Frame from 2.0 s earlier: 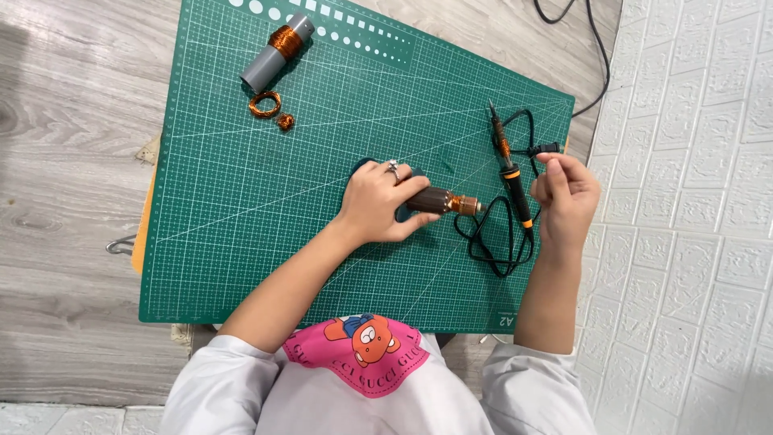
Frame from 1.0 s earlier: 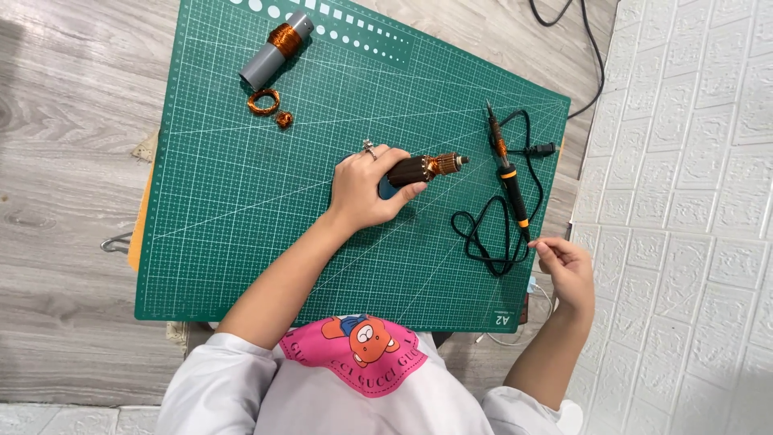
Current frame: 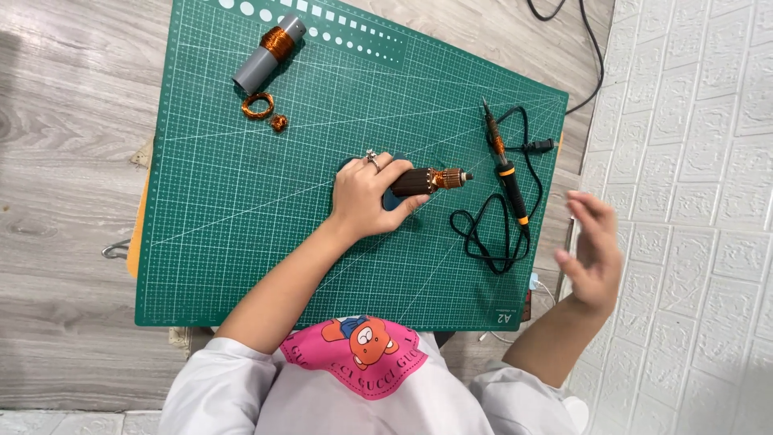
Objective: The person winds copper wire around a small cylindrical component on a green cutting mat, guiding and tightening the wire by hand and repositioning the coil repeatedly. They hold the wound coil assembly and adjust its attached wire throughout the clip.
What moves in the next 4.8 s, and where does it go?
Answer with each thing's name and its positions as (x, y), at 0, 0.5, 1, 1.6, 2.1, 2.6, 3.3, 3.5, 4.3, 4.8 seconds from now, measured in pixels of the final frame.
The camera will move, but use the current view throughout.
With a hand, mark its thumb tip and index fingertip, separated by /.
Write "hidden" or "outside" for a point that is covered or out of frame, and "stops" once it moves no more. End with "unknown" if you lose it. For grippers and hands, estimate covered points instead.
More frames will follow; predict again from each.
copper-wound motor armature on blue spool: (407, 182) (410, 185) (412, 188) (418, 195) (417, 195) (406, 187) (395, 176) (397, 194) stops
left hand: (426, 195)/(411, 170) (429, 198)/(413, 172) (431, 201)/(413, 175) (433, 210)/(419, 182) (432, 209)/(417, 182) (428, 201)/(413, 173) (420, 189)/(414, 153) (426, 203)/(431, 170) (403, 196)/(425, 180) (403, 186)/(426, 181)
right hand: (549, 243)/(566, 197) (472, 198)/(490, 190) (462, 205)/(463, 200) (477, 193)/(478, 198) (496, 152)/(499, 161) (519, 157)/(515, 162) (505, 172)/(509, 170) (502, 211)/(506, 205) (500, 235)/(502, 230) (500, 234)/(503, 231)

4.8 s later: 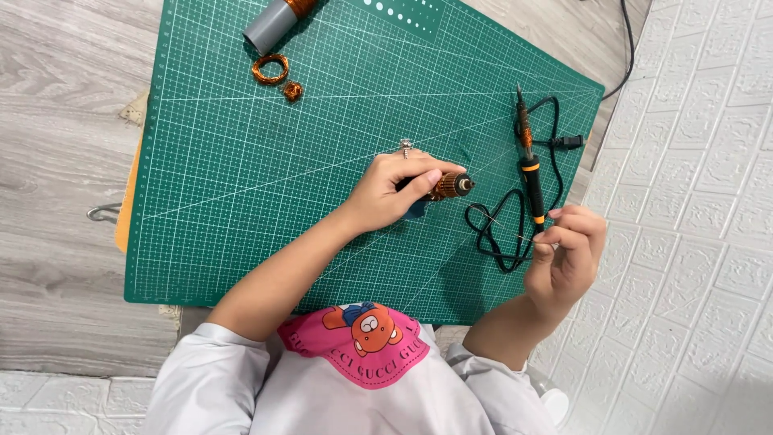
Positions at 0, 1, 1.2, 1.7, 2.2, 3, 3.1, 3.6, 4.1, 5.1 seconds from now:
left hand: (431, 174)/(456, 171) (434, 168)/(448, 164) (434, 179)/(455, 162) (441, 201)/(459, 174) (447, 208)/(458, 176) (453, 207)/(459, 179) (452, 207)/(458, 177) stops
right hand: (534, 241)/(534, 235) (496, 265)/(489, 260) (424, 268)/(421, 268) (399, 260)/(398, 257) (452, 257)/(448, 257) (512, 197)/(504, 202) (513, 197)/(505, 202) (503, 208)/(497, 214) stops

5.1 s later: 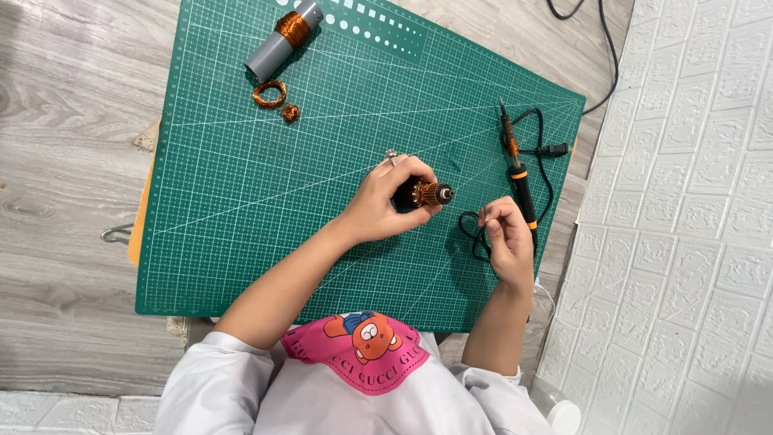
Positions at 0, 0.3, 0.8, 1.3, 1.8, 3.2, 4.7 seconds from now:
copper-wound motor armature on blue spool: (408, 193) (408, 193) (408, 194) (403, 191) (403, 191) (420, 190) (445, 192)
left hand: (436, 210)/(432, 184) (434, 210)/(428, 182) (437, 210)/(434, 183) (474, 268)/(476, 247) (461, 207)/(485, 222) (440, 214)/(437, 164) (458, 208)/(459, 182)
right hand: (489, 217)/(484, 222) (488, 216)/(483, 222) (491, 216)/(486, 222) (499, 213)/(492, 219) (516, 215)/(506, 208) (457, 191)/(463, 198) (491, 190)/(496, 198)

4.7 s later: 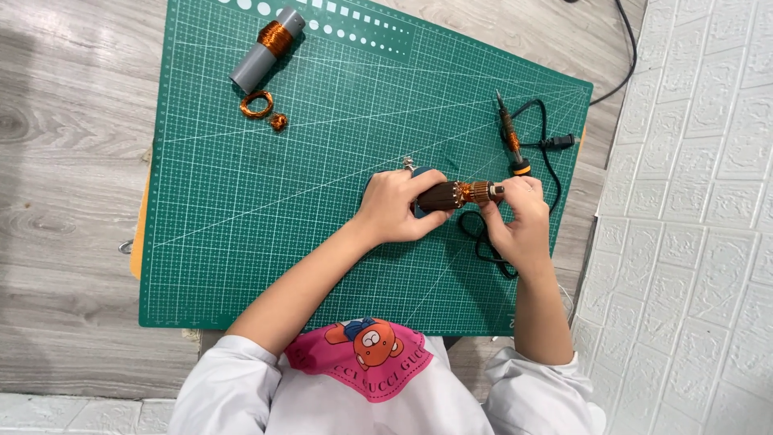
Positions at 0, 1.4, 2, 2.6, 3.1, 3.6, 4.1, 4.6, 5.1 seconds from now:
copper-wound motor armature on blue spool: (432, 196) (456, 217) (456, 209) stops
left hand: (444, 213)/(444, 186) (459, 226)/(461, 199) (461, 218)/(457, 194) (459, 216)/(457, 193) (461, 215)/(458, 193) (459, 214)/(456, 192) (461, 217)/(459, 196) (464, 216)/(458, 196) (458, 212)/(456, 191)
right hand: (477, 192)/(484, 199) (490, 174)/(504, 179) (486, 205)/(492, 207) (488, 230)/(491, 229) (505, 232)/(498, 234) (485, 234)/(478, 233) (510, 221)/(502, 221) (487, 228)/(481, 227) (491, 241)/(483, 238)

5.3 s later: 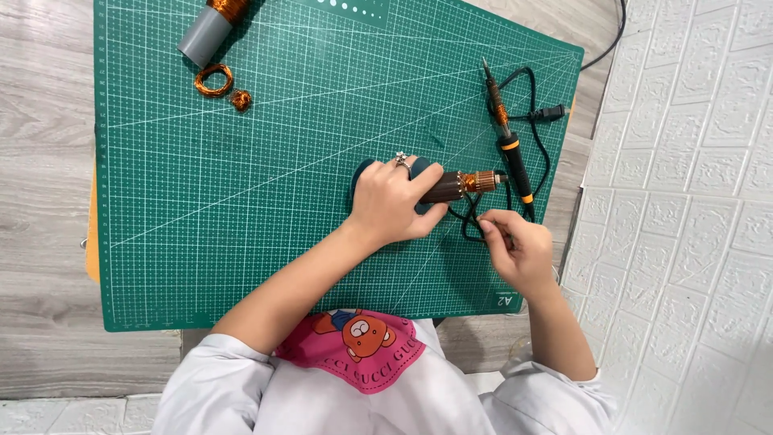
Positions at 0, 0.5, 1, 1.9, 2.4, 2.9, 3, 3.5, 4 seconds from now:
copper-wound motor armature on blue spool: (436, 187) (434, 190) (436, 195) (445, 200) (443, 196) (442, 197) (441, 196) (439, 197) (444, 207)
left hand: (442, 194)/(438, 171) (443, 197)/(439, 173) (444, 204)/(443, 179) (447, 203)/(443, 183) (444, 199)/(440, 180) (444, 198)/(439, 180) (444, 197)/(438, 179) (442, 199)/(437, 179) (445, 209)/(445, 190)
right hand: (484, 220)/(478, 219) (491, 194)/(485, 198) (491, 167)/(487, 172) (486, 189)/(487, 195) (485, 208)/(480, 209) (483, 218)/(477, 219) (482, 219)/(477, 220) (477, 204)/(475, 204) (489, 185)/(489, 188)

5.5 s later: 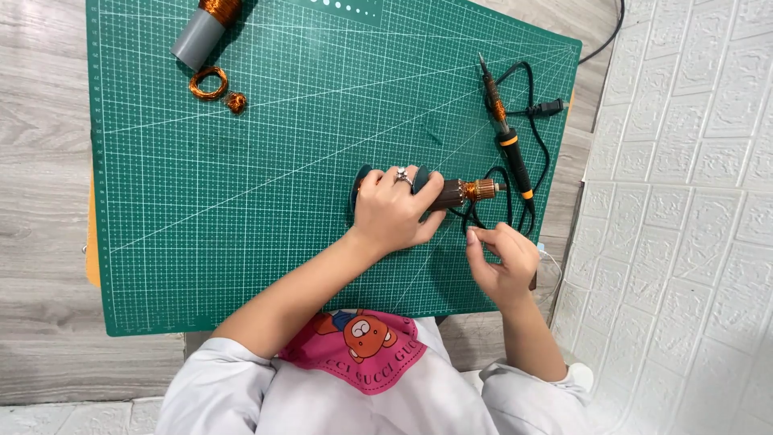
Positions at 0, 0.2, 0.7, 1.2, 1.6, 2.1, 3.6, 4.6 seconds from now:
copper-wound motor armature on blue spool: (438, 193) (438, 191) (437, 202) (442, 199) (440, 191) (438, 194) (445, 205) (360, 169)
left hand: (437, 193)/(433, 177) (437, 193)/(433, 176) (440, 204)/(438, 184) (443, 199)/(438, 184) (440, 190)/(437, 175) (438, 193)/(434, 176) (442, 210)/(444, 192) (362, 172)/(358, 152)
right hand: (469, 228)/(467, 236) (471, 225)/(470, 236) (466, 204)/(468, 202) (485, 186)/(491, 185) (472, 193)/(474, 195) (475, 210)/(473, 203) (490, 201)/(496, 200) (406, 178)/(401, 174)

